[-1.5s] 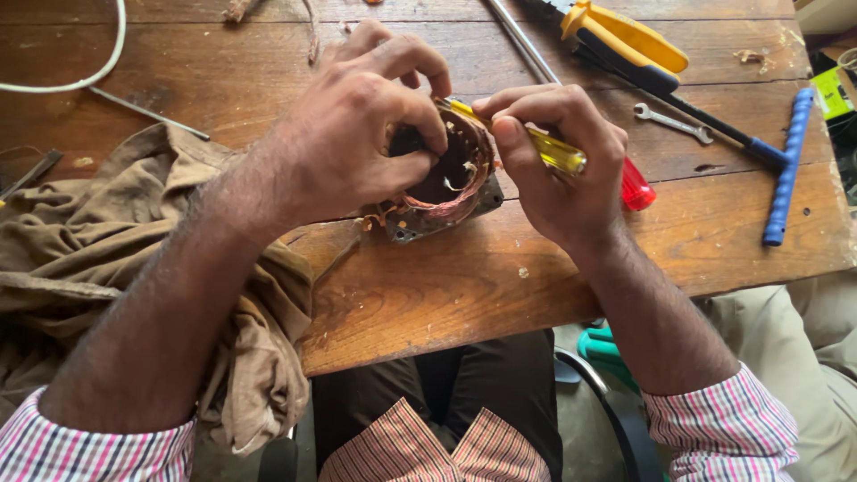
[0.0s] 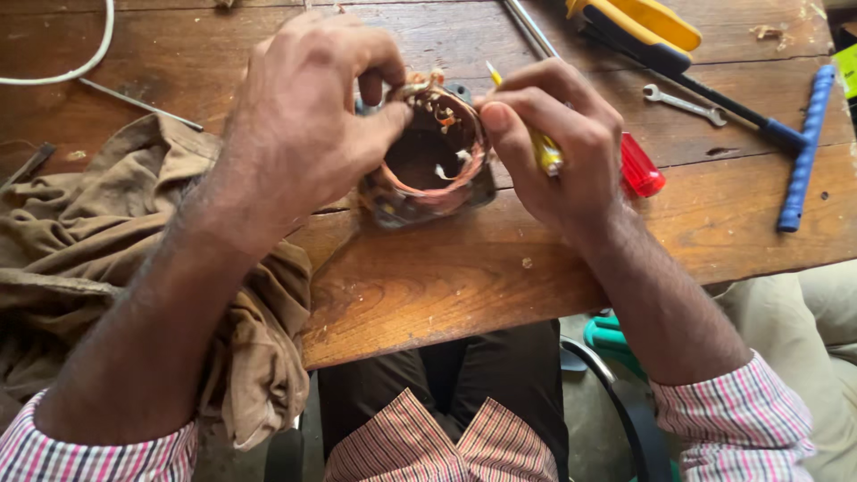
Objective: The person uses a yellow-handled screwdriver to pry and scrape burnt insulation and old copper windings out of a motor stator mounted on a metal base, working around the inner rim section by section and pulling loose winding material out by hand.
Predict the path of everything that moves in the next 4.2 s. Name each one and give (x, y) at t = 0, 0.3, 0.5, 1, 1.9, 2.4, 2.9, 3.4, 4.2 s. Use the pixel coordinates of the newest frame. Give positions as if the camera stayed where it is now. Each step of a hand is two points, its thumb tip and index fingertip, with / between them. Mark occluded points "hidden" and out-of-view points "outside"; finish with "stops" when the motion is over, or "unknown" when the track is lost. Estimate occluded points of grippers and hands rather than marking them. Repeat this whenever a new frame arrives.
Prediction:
yellow-handled screwdriver: (524, 118) (506, 154) (516, 129) (461, 139) (472, 161) (451, 168) (444, 167) (450, 164) (451, 117)
motor stator with copper windings: (427, 154) (373, 80) (377, 63) (367, 67) (359, 57) (354, 66) stops
left hand: (398, 112)/(385, 96) (394, 22)/(361, 12) (416, 104)/(379, 79) (385, 110)/(385, 100) (376, 131)/(370, 116) (359, 138)/(351, 142) (365, 134)/(350, 136) (372, 139)/(361, 139) (372, 143)/(355, 139)
right hand: (494, 107)/(491, 111) (482, 152)/(473, 147) (491, 125)/(515, 111) (444, 151)/(449, 134) (444, 156)/(468, 145) (426, 175)/(439, 158) (430, 180)/(432, 163) (429, 177)/(434, 162) (413, 122)/(429, 111)

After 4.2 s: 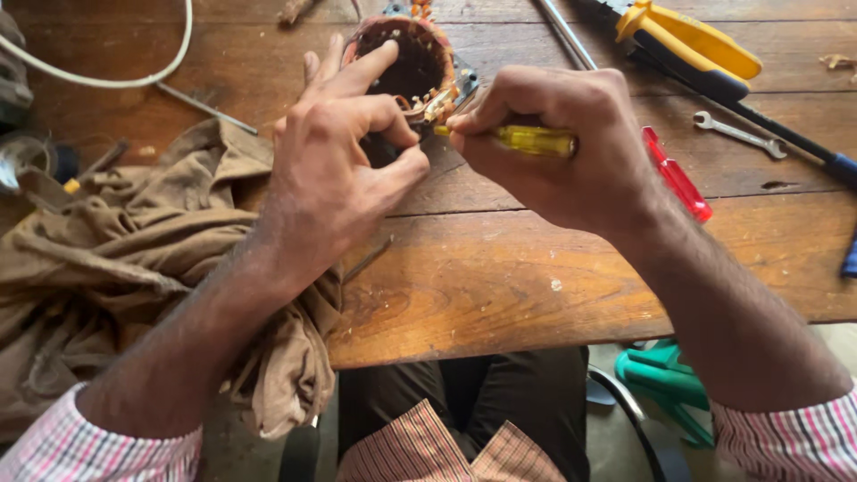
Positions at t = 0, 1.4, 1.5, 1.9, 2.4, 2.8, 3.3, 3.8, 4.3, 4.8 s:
yellow-handled screwdriver: (498, 137) (503, 163) (493, 154) (517, 159) (500, 157) (517, 145) (533, 129) (526, 143) (541, 128) (531, 118)
left hand: (417, 157)/(402, 152) (423, 148)/(404, 154) (425, 147)/(405, 154) (427, 152)/(407, 159) (425, 156)/(406, 159) (398, 126)/(374, 97) (400, 99)/(387, 96) (406, 95)/(390, 90) (446, 154)/(431, 149) (437, 155)/(404, 105)
right hand: (461, 140)/(478, 130) (470, 171)/(526, 146) (462, 168)/(514, 146) (493, 154)/(561, 144) (478, 169)/(528, 156) (482, 155)/(538, 145) (503, 129)/(569, 112) (496, 129)/(543, 123) (519, 123)/(591, 111) (495, 128)/(580, 95)

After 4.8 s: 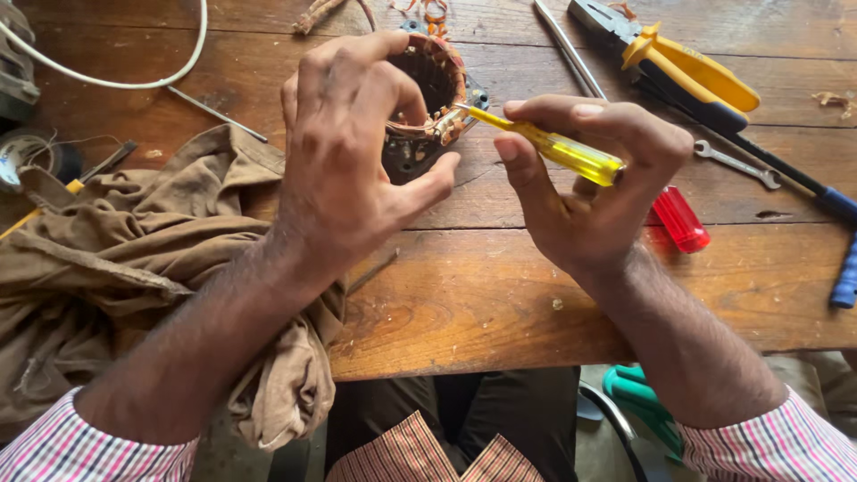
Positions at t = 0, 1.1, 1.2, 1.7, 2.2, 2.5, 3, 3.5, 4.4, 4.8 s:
yellow-handled screwdriver: (541, 139) (563, 149) (555, 155) (537, 146) (546, 121) (553, 124) (549, 119) (542, 124) (563, 132) (618, 100)
motor stator with copper windings: (423, 100) (416, 112) (416, 113) (416, 110) (410, 110) (408, 111) (406, 113) (402, 111) (411, 116) (421, 140)
left hand: (444, 169)/(413, 118) (446, 173)/(435, 126) (445, 173)/(433, 129) (447, 172)/(435, 127) (440, 172)/(432, 130) (434, 174)/(424, 135) (435, 178)/(428, 132) (425, 176)/(420, 125) (425, 185)/(426, 67) (429, 177)/(398, 92)
right hand: (505, 147)/(590, 120) (537, 131)/(606, 121) (535, 135)/(594, 127) (512, 129)/(562, 126) (530, 114)/(576, 98) (529, 117)/(582, 108) (529, 125)/(576, 105) (519, 115)/(567, 103) (555, 115)/(597, 108) (601, 84)/(665, 83)

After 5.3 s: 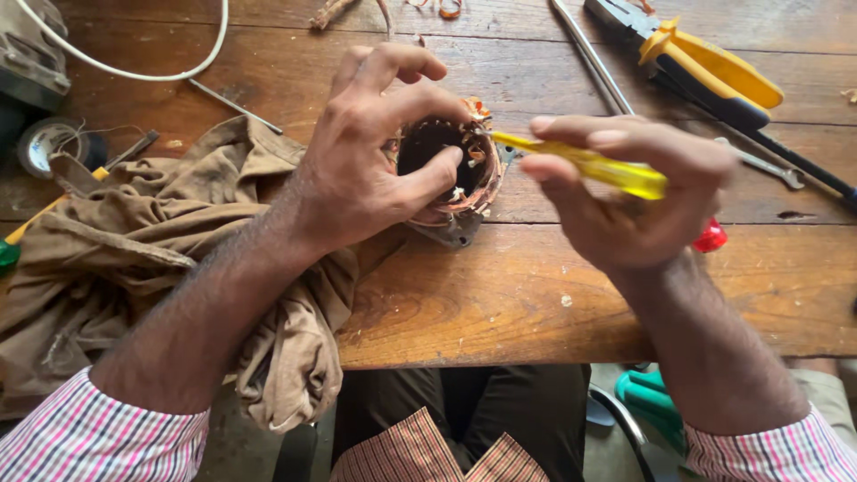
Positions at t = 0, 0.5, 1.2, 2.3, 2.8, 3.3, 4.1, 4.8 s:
yellow-handled screwdriver: (574, 159) (556, 147) (541, 146) (575, 149) (580, 139) (578, 137) (586, 125) (589, 123)
left hand: (450, 163)/(453, 129) (445, 150)/(453, 119) (441, 159)/(445, 147) (461, 157)/(463, 133) (461, 157)/(460, 133) (459, 155)/(464, 129) (462, 142)/(450, 132) (455, 159)/(440, 138)
right hand: (530, 163)/(617, 129) (517, 150)/(598, 123) (511, 133)/(567, 123) (543, 134)/(622, 135) (560, 115)/(624, 111) (562, 109)/(623, 116) (568, 93)/(635, 98) (575, 87)/(633, 91)

